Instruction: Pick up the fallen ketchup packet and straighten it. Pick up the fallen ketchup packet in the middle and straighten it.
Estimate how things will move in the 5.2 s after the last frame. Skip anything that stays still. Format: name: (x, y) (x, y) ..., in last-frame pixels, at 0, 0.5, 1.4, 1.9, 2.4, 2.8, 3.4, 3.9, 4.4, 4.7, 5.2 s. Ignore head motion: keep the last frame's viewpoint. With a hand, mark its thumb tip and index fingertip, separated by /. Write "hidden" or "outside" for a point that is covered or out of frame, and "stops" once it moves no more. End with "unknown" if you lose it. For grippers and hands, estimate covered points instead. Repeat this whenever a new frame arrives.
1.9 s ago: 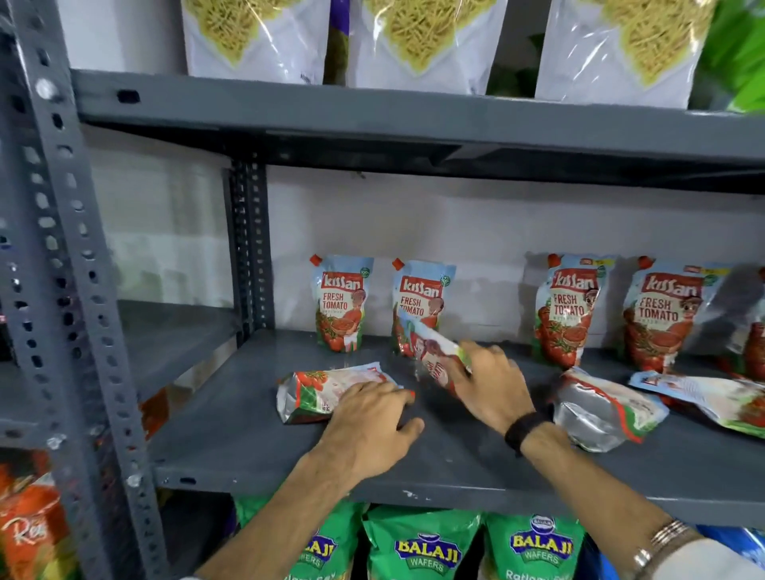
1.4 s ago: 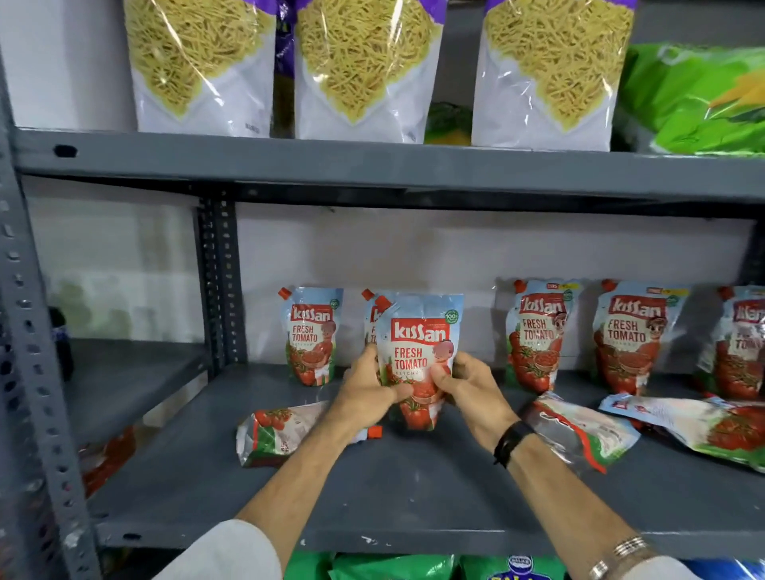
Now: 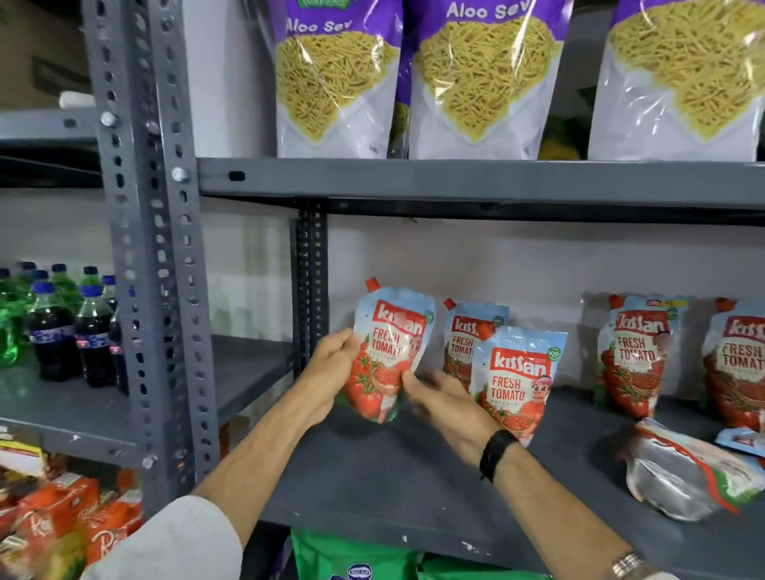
small Kissan ketchup pouch: (386, 353) (386, 340) (377, 377) (367, 377) stops
large Kissan ketchup pouch: (687, 472) (687, 472) (687, 472) (687, 472) (706, 470) (656, 453) (677, 390) (702, 372) (712, 400) (720, 402) (720, 402)
large Kissan ketchup pouch: (746, 442) (746, 442) (746, 442) (746, 442) (746, 442) (746, 442) (746, 442) (746, 442) (746, 442) outside outside
left hand: (360, 340)/(375, 344) (391, 384)/(380, 336) (372, 431)/(349, 383) (482, 484)/(474, 482) outside/(732, 435) (747, 485)/(706, 452) (673, 368)/(676, 375) (752, 435)/(714, 373) (758, 477)/(665, 392) (745, 491)/(676, 467) outside
right hand: (401, 372)/(399, 373) (402, 353)/(401, 339) (405, 408)/(403, 392) (467, 431)/(477, 454) outside outside (745, 395)/(700, 403) (738, 367)/(717, 351) (735, 410)/(709, 387) outside outside

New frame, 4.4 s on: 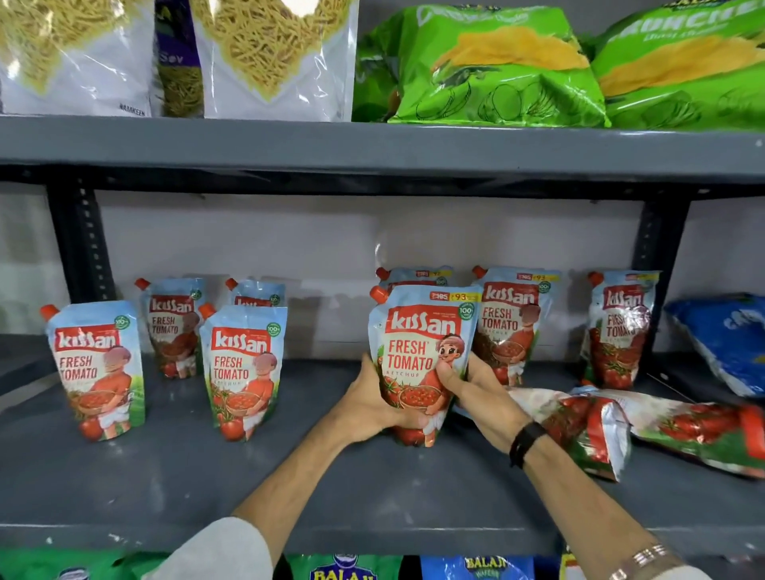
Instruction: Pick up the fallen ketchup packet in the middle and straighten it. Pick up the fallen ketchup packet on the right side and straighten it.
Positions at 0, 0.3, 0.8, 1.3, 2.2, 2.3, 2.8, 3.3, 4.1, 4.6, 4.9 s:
large Kissan ketchup pouch: (576, 427) (577, 423) (576, 419) (550, 355) (550, 363) (550, 363) (557, 364) (564, 360) stops
large Kissan ketchup pouch: (693, 428) (693, 428) (693, 428) (693, 428) (693, 428) (693, 428) (693, 428) (689, 423) (725, 362) (696, 351) (685, 365)
left hand: (431, 430)/(398, 358) (413, 444)/(376, 428) (494, 457)/(495, 464) (534, 379)/(487, 355) (516, 381)/(512, 354) (515, 380)/(511, 352) (516, 388)/(509, 366) (581, 420)/(551, 425) (699, 372)/(659, 356) (678, 354)/(675, 341) (675, 372)/(664, 357)
right hand: (434, 370)/(429, 350) (486, 422)/(483, 390) (523, 433)/(526, 426) (602, 329)/(580, 339) (590, 355)/(567, 350) (586, 355)/(566, 352) (589, 368)/(574, 344) (641, 437)/(636, 404) outside (744, 358)/(721, 350) (730, 371)/(709, 362)

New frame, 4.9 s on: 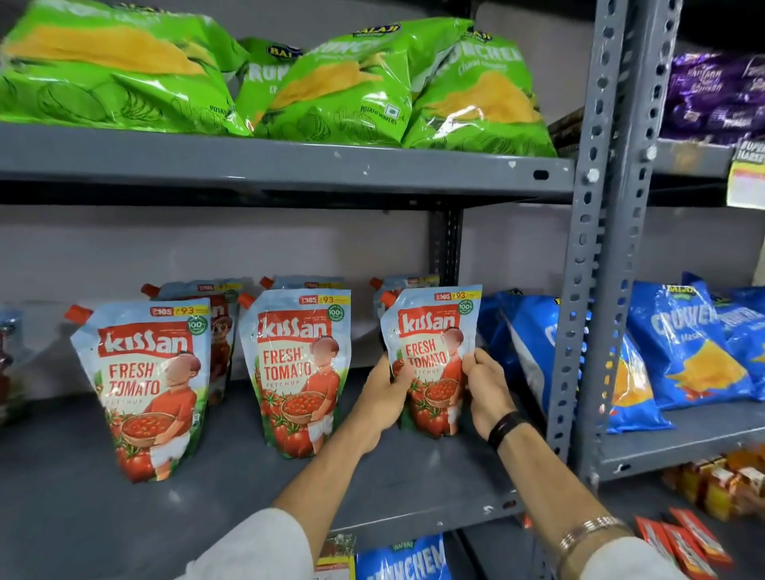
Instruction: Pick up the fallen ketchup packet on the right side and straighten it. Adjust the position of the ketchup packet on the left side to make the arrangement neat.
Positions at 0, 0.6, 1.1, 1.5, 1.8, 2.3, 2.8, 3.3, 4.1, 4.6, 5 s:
large Kissan ketchup pouch: (145, 387) (145, 387) (145, 387) (145, 387) (145, 387) (145, 387) (145, 387) (162, 383) stops
large Kissan ketchup pouch: (295, 368) (295, 368) (295, 368) (295, 368) (300, 369) (307, 368) stops
left hand: (414, 366)/(414, 353) (434, 408)/(412, 375) (421, 426)/(403, 392) (359, 411)/(343, 410) (297, 437)/(248, 392) (296, 447)/(278, 407) (146, 467)/(100, 411) (157, 465)/(144, 412) outside outside outside
right hand: (463, 360)/(447, 354) (468, 385)/(454, 379) (467, 398)/(464, 378) (421, 389)/(425, 390) (301, 431)/(326, 392) (301, 433)/(330, 404) (137, 466)/(183, 407) (169, 446)/(189, 403) outside outside outside

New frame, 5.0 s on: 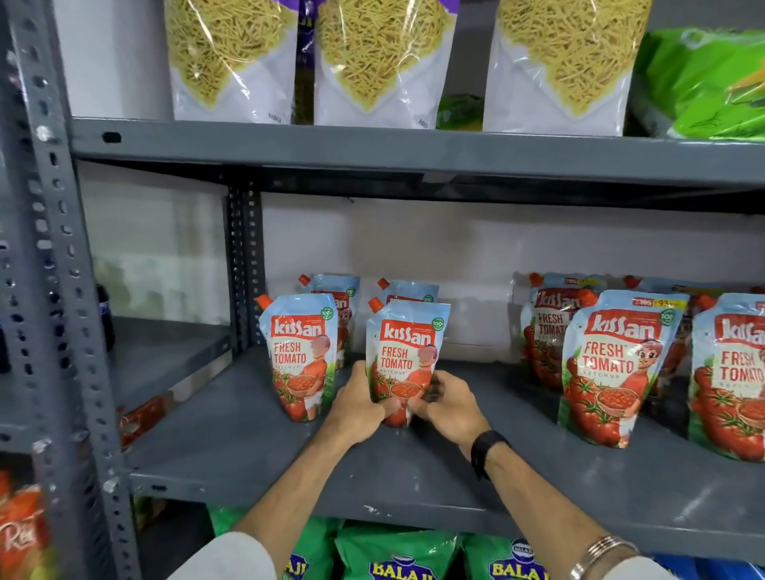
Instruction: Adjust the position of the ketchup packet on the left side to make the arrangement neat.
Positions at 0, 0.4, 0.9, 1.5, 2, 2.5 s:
left hand: (399, 405)/(380, 372) (306, 389)/(278, 384) (293, 398)/(284, 370) (265, 338)/(272, 333) (265, 358)/(272, 353) (266, 395)/(271, 392)
right hand: (406, 405)/(414, 384) (341, 419)/(353, 400) (310, 402)/(324, 384) (332, 400)/(331, 391) (340, 391)/(333, 393) (340, 393)/(333, 392)

